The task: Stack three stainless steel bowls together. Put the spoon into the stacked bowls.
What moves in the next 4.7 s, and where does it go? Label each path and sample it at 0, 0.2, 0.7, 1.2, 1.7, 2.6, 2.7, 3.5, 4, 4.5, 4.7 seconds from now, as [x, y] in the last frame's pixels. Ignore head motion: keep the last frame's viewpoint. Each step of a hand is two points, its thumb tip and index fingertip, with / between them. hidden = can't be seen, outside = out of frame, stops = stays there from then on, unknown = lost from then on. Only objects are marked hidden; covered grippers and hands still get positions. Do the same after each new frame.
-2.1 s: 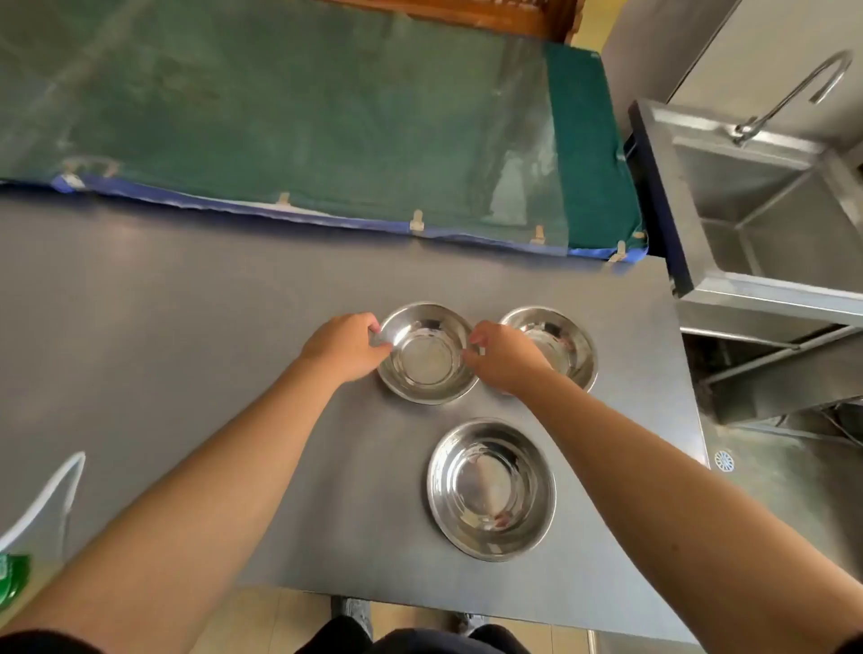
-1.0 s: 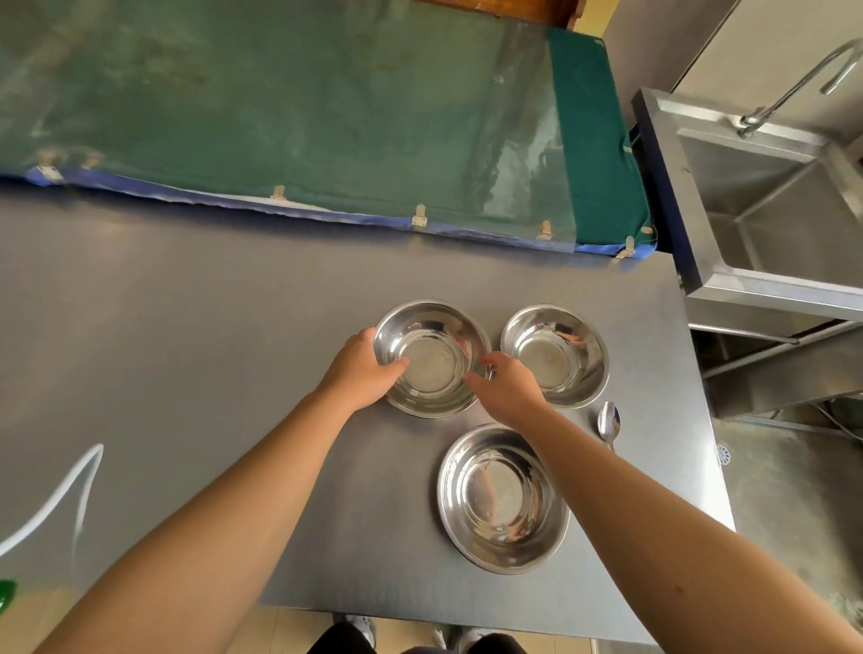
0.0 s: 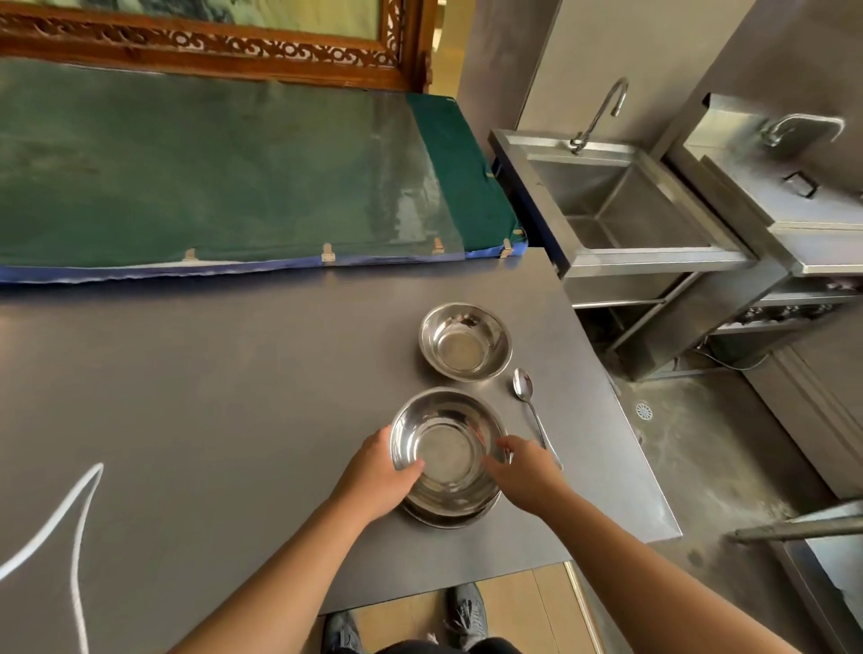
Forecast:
stainless steel bowl: [448, 450] [448, 461] [446, 464] [442, 459] [427, 375] [465, 337] stops
stainless steel bowl: [449, 519] [449, 519] [447, 470] [442, 465] [427, 381] [464, 345] [465, 346] hidden hidden hidden hidden
metal spoon: [534, 413] [534, 413] [534, 413] [534, 413] [534, 413] [534, 413] [534, 413] [534, 409] [536, 408] [531, 338] [506, 340]
left hand: [421, 459]/[404, 427] [421, 474]/[402, 434] [418, 474]/[402, 440] [415, 449]/[396, 434] [396, 365]/[380, 359] [445, 325]/[432, 324] [446, 325]/[433, 322] [440, 341]/[430, 333] [440, 347]/[430, 338] [442, 348]/[435, 349] [440, 349]/[436, 354]
right hand: [486, 454]/[496, 446] [484, 467]/[495, 462] [484, 470]/[490, 472] [478, 451]/[490, 445] [469, 364]/[478, 361] [495, 331]/[503, 328] [495, 333]/[504, 329] [532, 413]/[539, 412] [535, 416]/[539, 426] [527, 343]/[530, 346] [506, 345]/[506, 348]

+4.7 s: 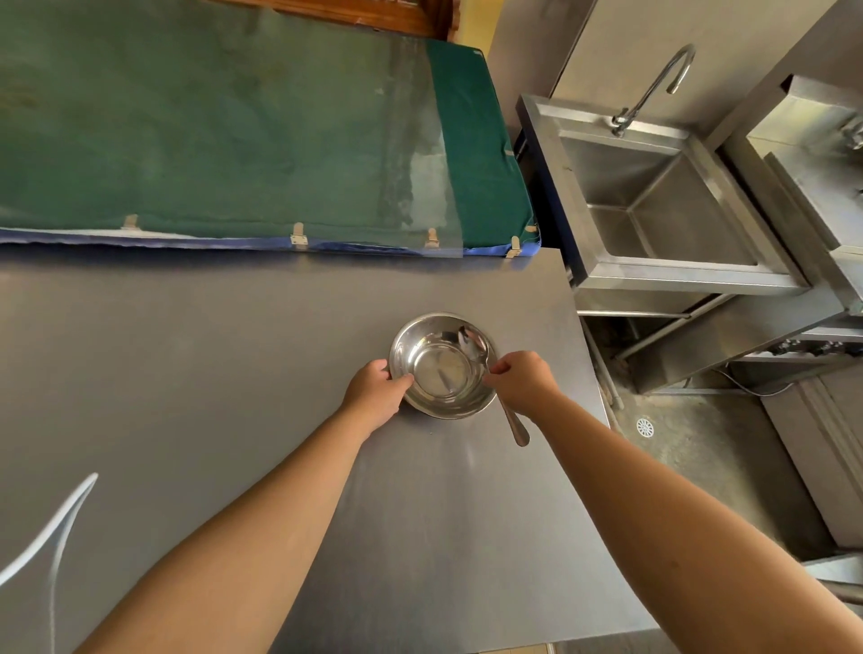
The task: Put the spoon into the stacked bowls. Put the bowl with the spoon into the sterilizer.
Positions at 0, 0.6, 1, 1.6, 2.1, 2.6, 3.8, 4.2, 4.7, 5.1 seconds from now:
stainless steel bowl: [444, 365] [442, 363] [444, 364] [446, 368] [445, 410] [532, 503] outside hidden hidden hidden
metal spoon: [491, 375] [457, 385] [460, 384] [457, 384] [459, 430] [545, 539] outside hidden hidden hidden
left hand: [410, 375]/[406, 379] [411, 375]/[407, 371] [414, 366]/[410, 362] [424, 355]/[413, 351] [423, 384]/[418, 388] [506, 458]/[505, 461] outside unknown
right hand: [490, 378]/[490, 382] [468, 388]/[472, 387] [477, 378]/[470, 380] [480, 375]/[485, 369] [486, 411]/[492, 410] [583, 517]/[589, 522] outside unknown

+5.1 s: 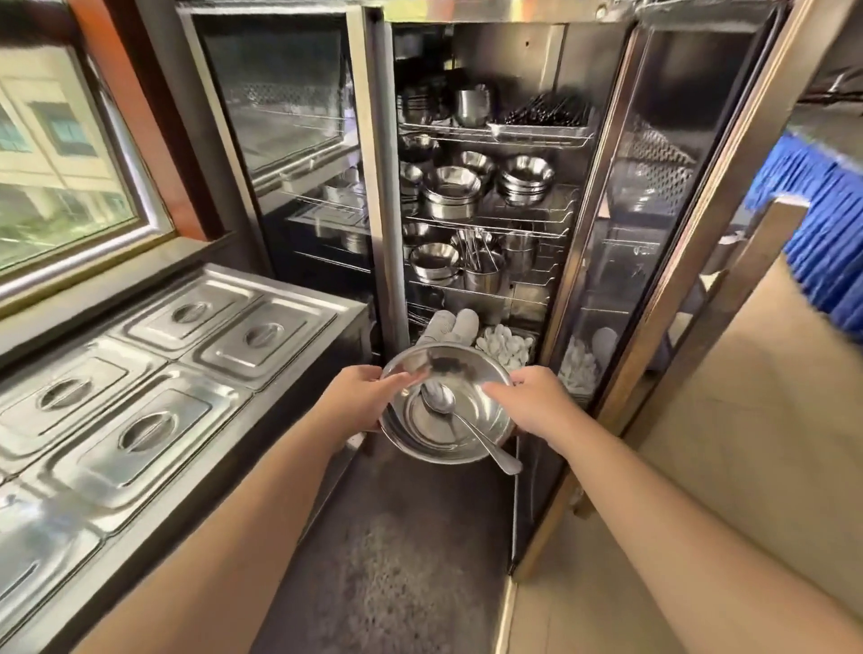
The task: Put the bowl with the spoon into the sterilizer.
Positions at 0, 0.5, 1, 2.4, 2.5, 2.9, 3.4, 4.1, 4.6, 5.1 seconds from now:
stainless steel bowl: [446, 403] [459, 291] [489, 226] [542, 211] stops
metal spoon: [467, 423] [471, 307] [495, 236] [541, 223] [541, 223] [539, 222] [536, 211] [508, 197] [491, 248] [482, 266]
left hand: [419, 376]/[413, 392] [441, 257]/[431, 281] [479, 198]/[465, 216] [537, 191]/[525, 202] [536, 192]/[524, 201] [531, 194]/[519, 200] [506, 215]/[502, 206] [475, 241]/[475, 224] stops
right hand: [484, 385]/[501, 403] [485, 284]/[502, 296] [514, 223]/[522, 230] [556, 206]/[565, 215] [556, 206]/[567, 215] [545, 209]/[560, 211] [539, 222]/[537, 224] [517, 211]/[520, 206] [496, 258]/[499, 262] [484, 270]/[483, 265]

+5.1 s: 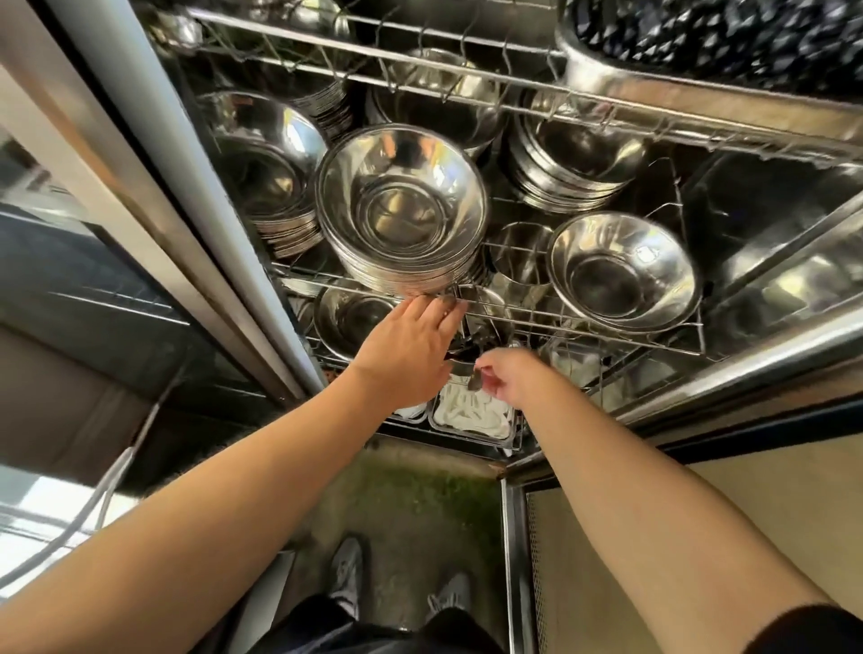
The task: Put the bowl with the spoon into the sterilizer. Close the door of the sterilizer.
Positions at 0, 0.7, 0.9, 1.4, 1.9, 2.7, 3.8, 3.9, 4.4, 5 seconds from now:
stainless steel bowl: [623, 271] [623, 271] [623, 271] [623, 271] [623, 271] [613, 267] [576, 269] [574, 269] [563, 267] [561, 269]
metal spoon: [475, 367] [454, 363] [458, 364] hidden hidden hidden hidden hidden hidden hidden
left hand: [459, 357]/[463, 291] [455, 360]/[460, 294] [452, 365]/[460, 295] [476, 348]/[462, 308] [598, 302]/[574, 228] [586, 319]/[564, 243] [539, 309]/[517, 246] [535, 307]/[513, 247] [528, 309]/[503, 250] [529, 324]/[510, 266]
right hand: [479, 372]/[477, 369] [458, 370]/[451, 367] [465, 362]/[463, 364] [521, 354]/[537, 368] [636, 294]/[665, 265] [600, 328]/[682, 273] [564, 329]/[634, 273] [560, 328]/[625, 274] [553, 328]/[625, 273] [566, 331]/[609, 269]

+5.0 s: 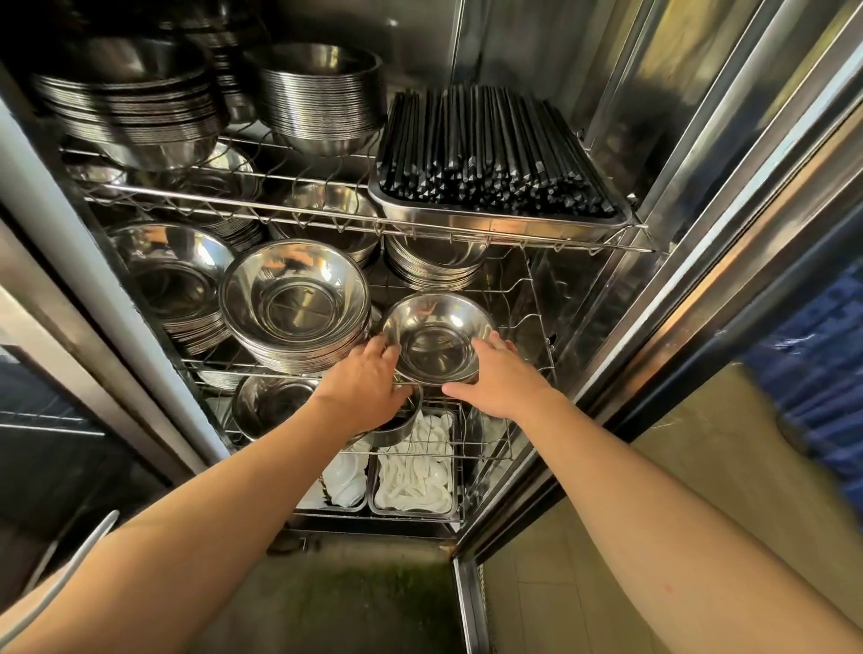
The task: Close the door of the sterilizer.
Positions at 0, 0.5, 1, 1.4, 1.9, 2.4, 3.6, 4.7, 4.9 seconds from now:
glass sterilizer door with steel frame: [728, 438] [728, 438] [728, 438] [728, 438] outside outside [445, 434] [449, 288] [445, 288]
left hand: [412, 384]/[394, 339] [454, 407]/[444, 357] outside unknown
right hand: [443, 386]/[475, 333] [496, 406]/[517, 358] outside unknown

